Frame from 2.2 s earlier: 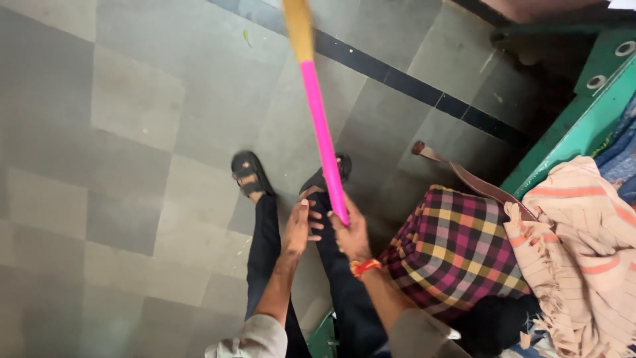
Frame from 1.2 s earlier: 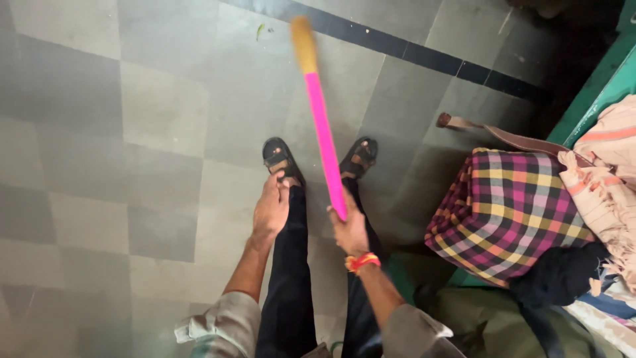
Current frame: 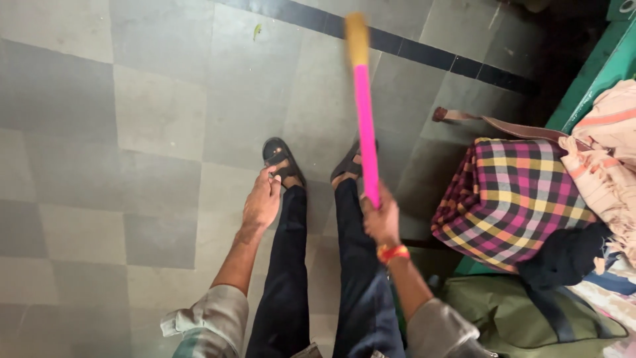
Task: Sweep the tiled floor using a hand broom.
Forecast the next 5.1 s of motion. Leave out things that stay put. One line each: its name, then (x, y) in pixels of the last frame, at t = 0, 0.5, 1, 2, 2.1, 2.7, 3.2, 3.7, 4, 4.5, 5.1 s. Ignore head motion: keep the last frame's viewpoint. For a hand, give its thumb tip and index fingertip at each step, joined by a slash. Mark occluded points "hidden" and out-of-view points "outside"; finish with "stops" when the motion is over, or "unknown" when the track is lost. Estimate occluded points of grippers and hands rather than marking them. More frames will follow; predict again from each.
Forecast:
hand broom with pink handle: (364, 104) (307, 101) (354, 89) (367, 50) (380, 42) (290, 99) (451, 13) (348, 45) outside outside (473, 26)
left hand: (277, 179)/(272, 169) (273, 187)/(270, 178) (270, 166)/(268, 157) (250, 131)/(247, 119) (252, 135)/(248, 123) (272, 159)/(268, 148) (313, 129)/(309, 116) (344, 105)/(339, 92) (348, 90)/(343, 78) (336, 99)/(332, 87) (354, 86)/(349, 76)
right hand: (366, 200)/(369, 180) (317, 186)/(326, 165) (354, 182)/(359, 160) (366, 138)/(369, 118) (376, 118)/(382, 92) (338, 185)/(340, 155) (437, 104)/(450, 76) (415, 136)/(407, 97) (437, 107)/(441, 67) (397, 102)/(405, 61) (448, 112)/(460, 87)

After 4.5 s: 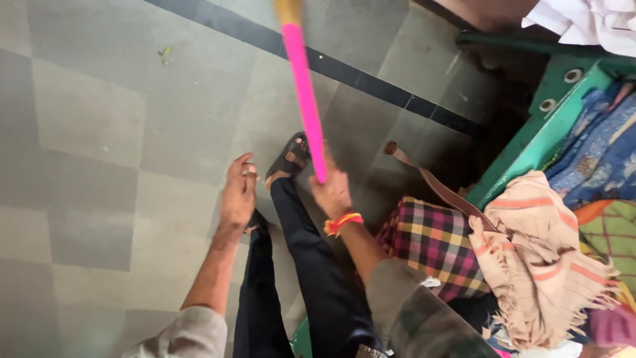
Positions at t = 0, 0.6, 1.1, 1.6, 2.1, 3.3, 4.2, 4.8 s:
hand broom with pink handle: (301, 70) (396, 115) (311, 80) (286, 108) (211, 139) (108, 180) (107, 138) (188, 176)
left hand: (249, 172)/(249, 155) (269, 161)/(268, 146) (252, 169)/(252, 155) (239, 192)/(243, 185) (162, 221)/(172, 214) (119, 236)/(133, 227) (110, 244)/(124, 232) (115, 235)/(127, 224)
right hand: (316, 177)/(326, 140) (362, 195)/(378, 170) (316, 183)/(329, 149) (293, 201)/(300, 193) (220, 214)/(234, 206) (155, 262)/(162, 230) (171, 222)/(166, 189) (194, 269)/(212, 236)

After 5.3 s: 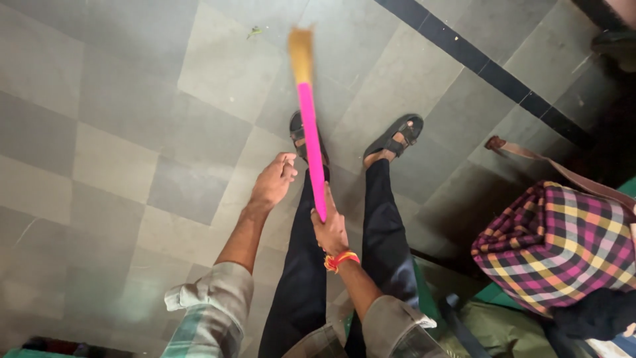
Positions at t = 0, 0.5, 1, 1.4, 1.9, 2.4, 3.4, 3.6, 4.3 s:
hand broom with pink handle: (309, 121) (401, 76) (338, 99) (292, 125) (352, 72) (249, 132) (268, 144) (269, 139) (325, 120)
left hand: (288, 165)/(293, 157) (308, 157)/(312, 154) (297, 164)/(299, 156) (297, 163)/(299, 156) (300, 152)/(303, 147) (275, 162)/(276, 154) (276, 169)/(279, 159) (279, 167)/(282, 157) (296, 189)/(299, 181)
right hand: (315, 212)/(328, 182) (388, 172)/(397, 148) (355, 189)/(360, 164) (333, 212)/(334, 182) (361, 167)/(374, 136) (306, 212)/(302, 178) (299, 229)/(303, 196) (311, 230)/(311, 204) (341, 206)/(350, 176)

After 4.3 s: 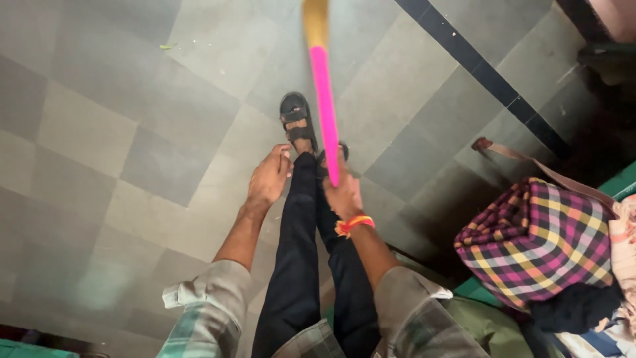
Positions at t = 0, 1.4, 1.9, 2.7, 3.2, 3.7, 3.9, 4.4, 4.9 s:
hand broom with pink handle: (323, 85) (291, 89) outside (283, 23) outside outside outside outside outside
left hand: (286, 154)/(290, 149) (278, 133)/(284, 127) (268, 68)/(275, 62) (269, 28)/(277, 29) (280, 30)/(286, 30) (297, 12)/(301, 20) outside outside outside
right hand: (331, 178)/(344, 147) (333, 177)/(334, 143) (384, 115)/(395, 74) (362, 121)/(351, 80) (409, 45)/outside (394, 59)/(367, 10) outside outside outside

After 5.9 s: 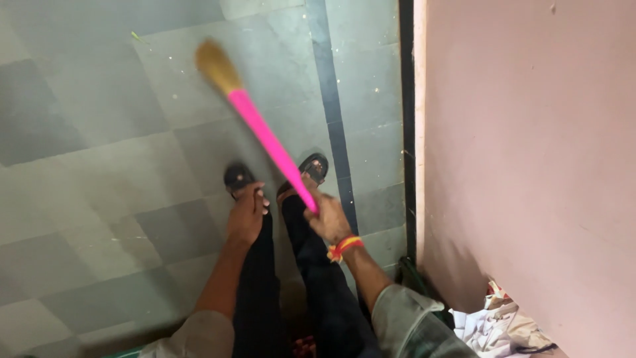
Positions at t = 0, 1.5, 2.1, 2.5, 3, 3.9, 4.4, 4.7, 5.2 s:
hand broom with pink handle: (257, 123) (281, 120) (173, 137) (232, 131) (233, 168) (337, 125) (178, 154) (220, 118) outside
left hand: (260, 192)/(262, 185) (174, 185)/(181, 176) (156, 188)/(161, 183) (174, 184)/(182, 179) (178, 178)/(185, 172) (205, 184)/(206, 173) (175, 189)/(178, 179) (163, 180)/(166, 167) (193, 162)/(192, 149)
right hand: (314, 212)/(307, 172) (259, 219)/(284, 189) (172, 241)/(188, 202) (219, 242)/(243, 207) (210, 264)/(236, 229) (303, 183)/(326, 165) (187, 255)/(200, 211) (237, 229)/(249, 191) (346, 104)/(364, 71)

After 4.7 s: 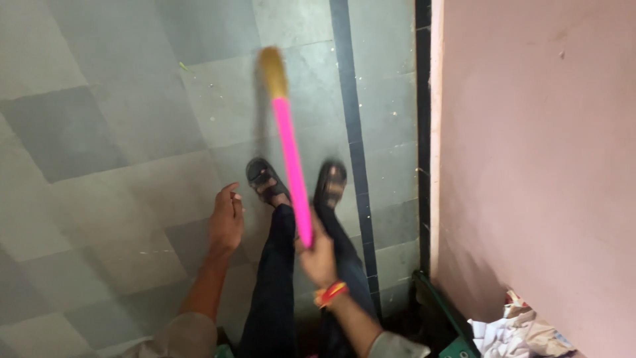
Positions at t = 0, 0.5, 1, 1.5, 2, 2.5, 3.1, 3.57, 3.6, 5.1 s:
hand broom with pink handle: (288, 141) (395, 42) (311, 84) outside (297, 25) outside outside outside outside (331, 26)
left hand: (236, 194)/(236, 183) (261, 179)/(257, 168) (321, 132)/(317, 126) (309, 100)/(303, 95) (276, 136)/(272, 129) (311, 58)/(305, 51) outside outside outside (312, 1)/(306, 10)
right hand: (302, 238)/(311, 204) (393, 129)/(407, 102) (373, 162)/(364, 125) (422, 83)/(430, 56) (371, 100)/(356, 61) (429, 21)/outside outside outside outside outside

